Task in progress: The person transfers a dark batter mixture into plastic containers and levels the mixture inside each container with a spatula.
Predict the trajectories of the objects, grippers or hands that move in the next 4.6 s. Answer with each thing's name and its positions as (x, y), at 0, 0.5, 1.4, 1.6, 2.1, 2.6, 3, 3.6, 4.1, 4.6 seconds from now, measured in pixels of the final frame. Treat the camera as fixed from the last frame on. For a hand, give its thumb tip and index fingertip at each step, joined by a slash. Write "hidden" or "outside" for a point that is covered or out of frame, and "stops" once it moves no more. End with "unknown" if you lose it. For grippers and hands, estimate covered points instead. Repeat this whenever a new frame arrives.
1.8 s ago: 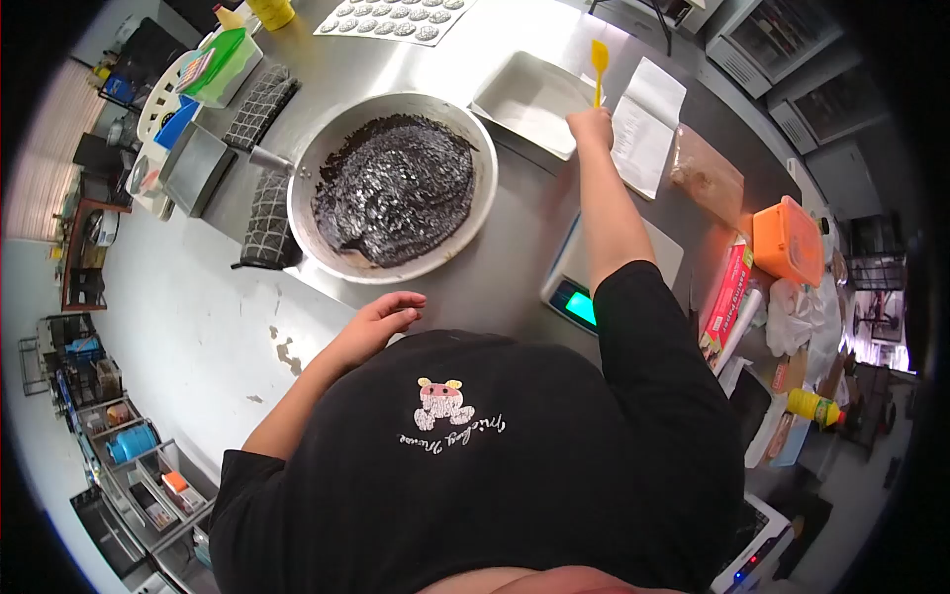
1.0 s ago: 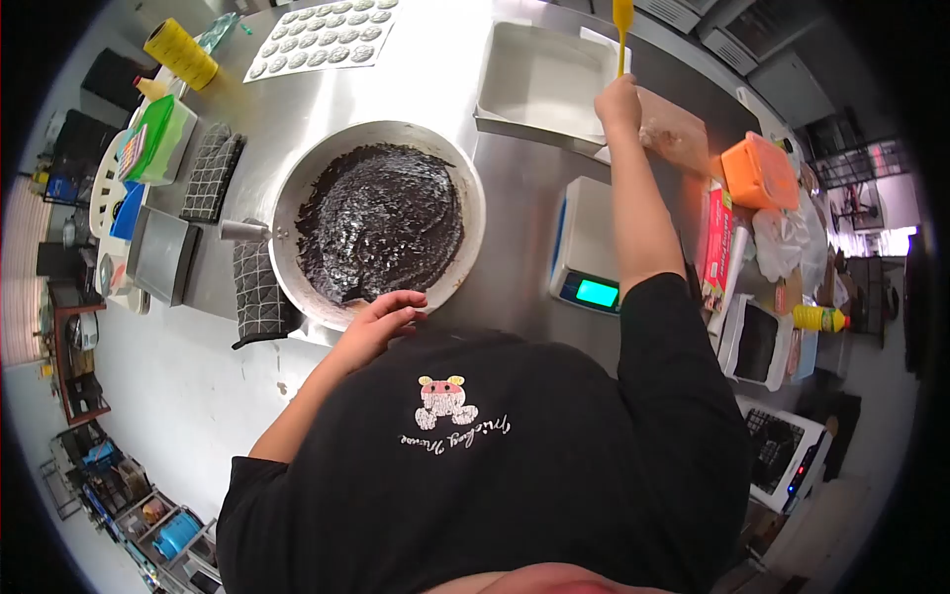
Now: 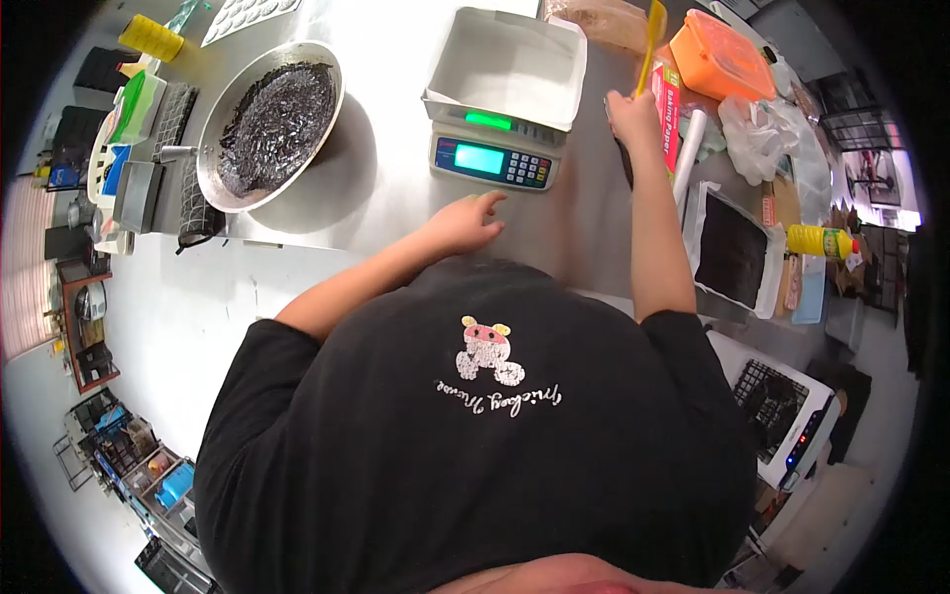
yellow spatula: (650, 50) (643, 149) (620, 149) (620, 151) (602, 123) (591, 125) (583, 118) (589, 112) (619, 142) (706, 121)
left hand: (499, 226)/(500, 198) (519, 218)/(537, 176) unknown
right hand: (610, 98)/(629, 103) (615, 197)/(619, 194) (601, 203)/(606, 202) (601, 204)/(605, 203) (571, 174)/(576, 164) (565, 178)/(570, 162) (549, 176)/(568, 160) (542, 176)/(576, 158) (569, 178)/(589, 167) (636, 132)/(650, 120)

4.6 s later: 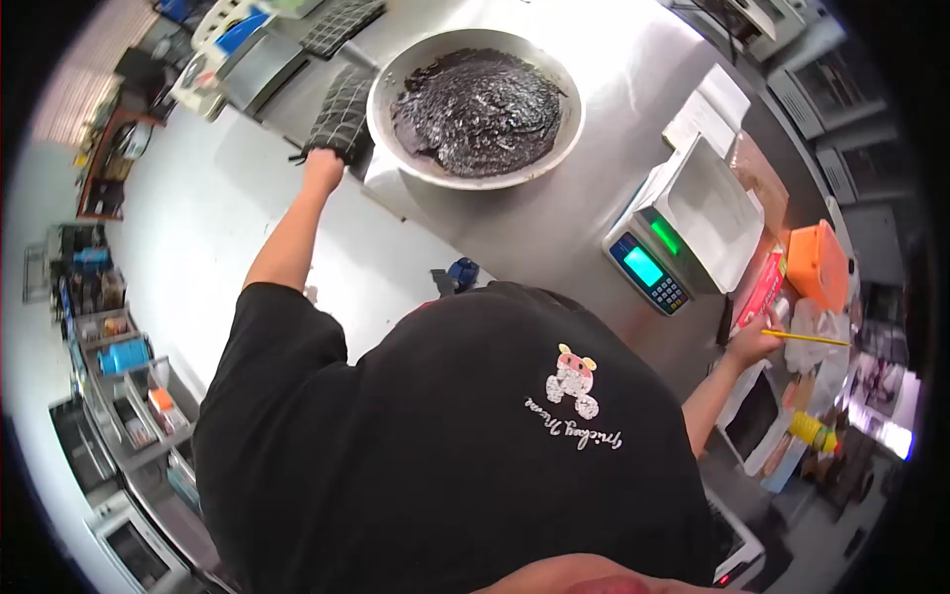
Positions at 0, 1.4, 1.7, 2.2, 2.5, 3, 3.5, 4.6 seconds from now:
yellow spatula: (805, 337) (605, 85) (593, 80) (600, 81) (620, 94) (766, 108) (808, 207) (786, 82)
large metal pan of dark batter: (477, 110) (477, 110) (477, 110) (479, 112) (485, 91) (603, 105) (758, 161) (779, 143)
black checked oven mitt: (340, 116) (244, 55) (279, 88) (352, 65) (361, 22) outside outside outside
left hand: (335, 164)/(329, 163) (230, 22)/(262, 3) (282, 45)/(299, 38) (374, 37)/(380, 32) outside unknown
right hand: (760, 317)/(772, 314) (589, 141)/(599, 134) (580, 131)/(592, 131) (591, 130)/(597, 129) (602, 150)/(608, 146) (730, 146)/(733, 144) (805, 237)/(805, 223) (824, 112)/(823, 111)

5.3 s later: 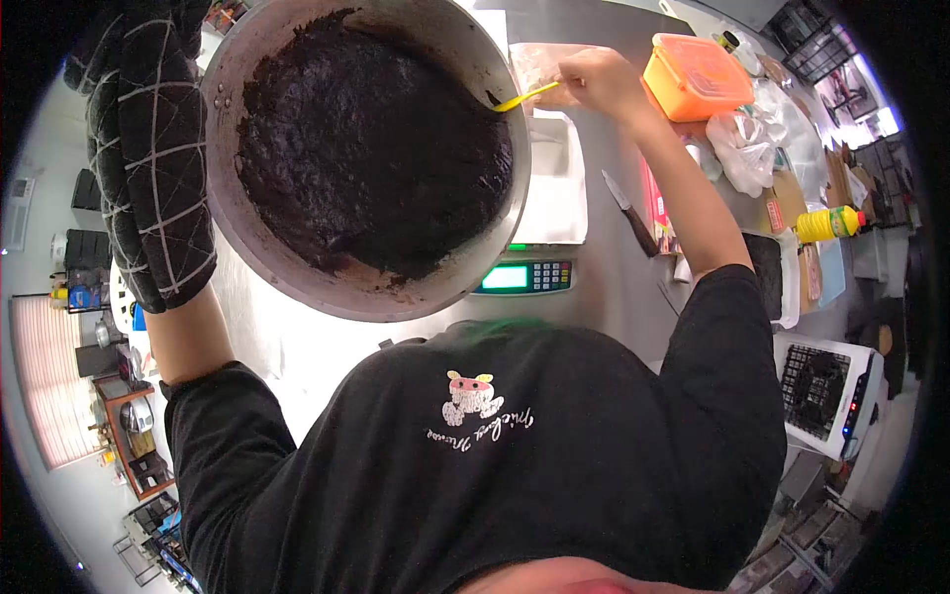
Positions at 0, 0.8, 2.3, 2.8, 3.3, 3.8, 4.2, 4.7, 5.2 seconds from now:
yellow spatula: (520, 99) (512, 117) hidden (548, 148) (506, 78) (540, 136) (517, 102) (543, 97) (544, 133)
large metal pan of dark batter: (367, 151) (367, 151) (382, 167) (389, 158) (399, 153) (396, 162) (404, 144) (403, 134) (393, 134)
black checked oven mitt: (148, 156) (158, 154) (164, 181) (171, 141) (173, 137) (170, 140) (167, 128) (170, 120) (161, 119)
left hand: (135, 87)/(127, 71) (154, 86)/(148, 64) (237, 134)/(237, 101) (215, 91)/(218, 55) (209, 46)/(216, 6) (196, 36)/outside (187, 38)/(194, 1) (172, 48)/(177, 16) (157, 55)/(161, 26)
right hand: (568, 75)/(566, 71) (559, 98)/(559, 96) (576, 109)/(582, 103) (586, 126)/(583, 124) (549, 72)/(546, 67) (573, 106)/(568, 109) (564, 100)/(561, 96) (588, 94)/(585, 89) (595, 114)/(591, 108)

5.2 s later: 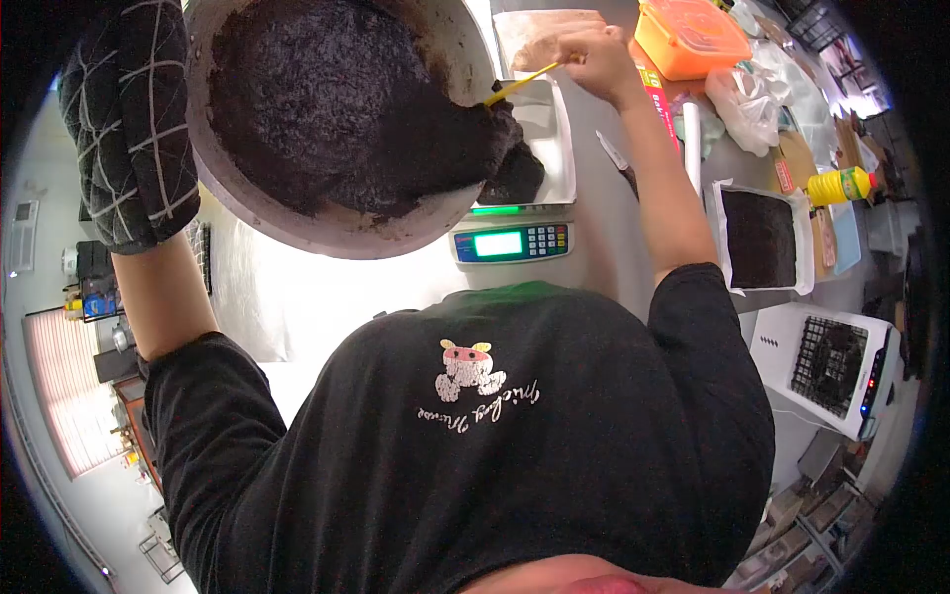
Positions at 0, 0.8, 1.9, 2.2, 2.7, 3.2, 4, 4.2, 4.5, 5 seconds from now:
yellow spatula: (512, 89) (524, 114) (490, 82) (488, 82) (548, 79) (540, 112) (531, 114) (540, 110) (562, 101) (556, 122)
large metal pan of dark batter: (341, 104) (334, 116) (339, 139) (341, 147) (341, 142) (346, 127) (303, 171) (270, 239) (248, 300) (261, 299)
black checked oven mitt: (131, 126) (123, 146) (134, 182) (136, 189) (140, 182) (147, 170) (109, 263) (112, 352) (138, 386) (193, 345)
left hand: (120, 75)/(120, 50) (108, 91)/(107, 72) (135, 155)/(134, 142) (122, 188)/(121, 176) (109, 180)/(109, 170) (99, 180)/(100, 170) (87, 251)/(90, 242) (94, 303)/(96, 292) (101, 333)/(104, 325) (170, 312)/(175, 303)
right hand: (565, 65)/(560, 60) (557, 81)/(558, 82) (520, 67)/(534, 51) (520, 67)/(531, 54) (586, 65)/(583, 63) (575, 83)/(567, 85) (569, 93)/(562, 97) (587, 95)/(576, 91) (614, 109)/(600, 96) (601, 165)/(591, 140)

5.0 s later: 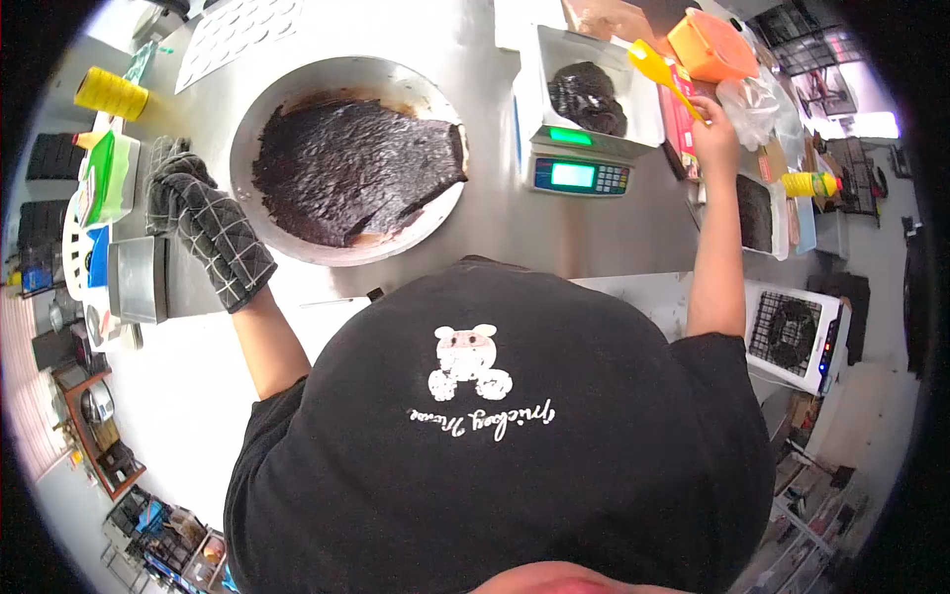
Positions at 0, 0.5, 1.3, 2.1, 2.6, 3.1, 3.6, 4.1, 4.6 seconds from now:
yellow spatula: (667, 79) (505, 129) (488, 199) (473, 180) (430, 156) (496, 121) (447, 105) (452, 175) (417, 178)
large metal pan of dark batter: (349, 160) (332, 169) (332, 172) (334, 173) (337, 173) (334, 176) (330, 179) stops
black checked oven mitt: (208, 226) (210, 244) stops
left hand: (188, 163)/(197, 155) (186, 204)/(204, 193) (186, 208)/(209, 197) (184, 209)/(212, 197) (193, 205)/(211, 193) unknown
right hand: (696, 117)/(689, 98) (547, 151)/(535, 136) (532, 219)/(518, 207) (519, 195)/(506, 187) (460, 131)/(457, 135) (528, 107)/(524, 110) (471, 84)/(466, 84) (488, 152)/(474, 156) (460, 169)/(443, 169)

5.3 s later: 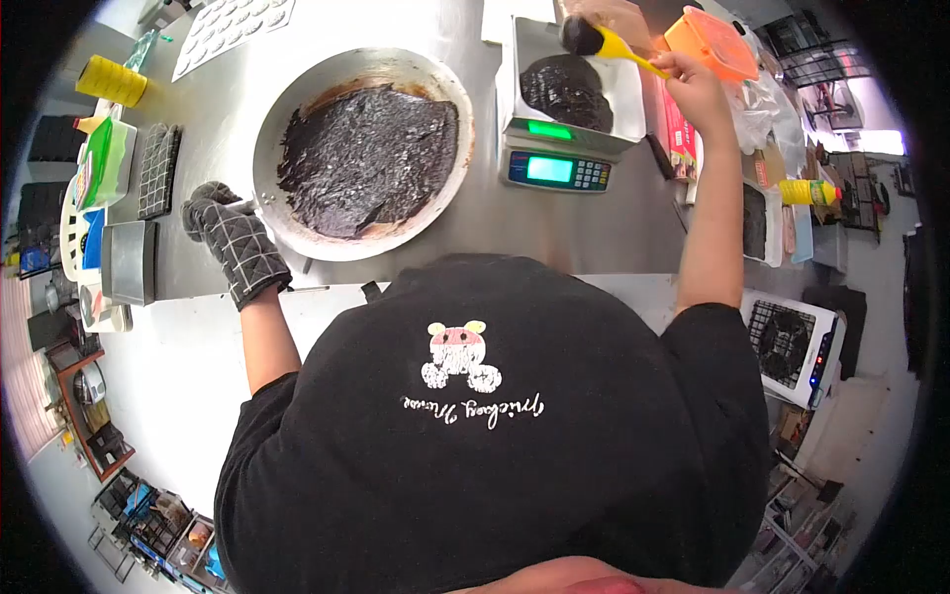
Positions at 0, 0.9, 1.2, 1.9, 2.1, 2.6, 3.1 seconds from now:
yellow spatula: (625, 52) (637, 69) (625, 63) (444, 169) (449, 184) (430, 217) (461, 117)
large metal pan of dark batter: (364, 154) (371, 156) (370, 162) (349, 173) (344, 172) (348, 179) hidden
right hand: (661, 72)/(649, 56) (677, 96)/(665, 82) (668, 100)/(654, 80) (487, 152)/(472, 155) (491, 171)/(476, 173) (469, 214)/(456, 211) (516, 130)/(495, 122)

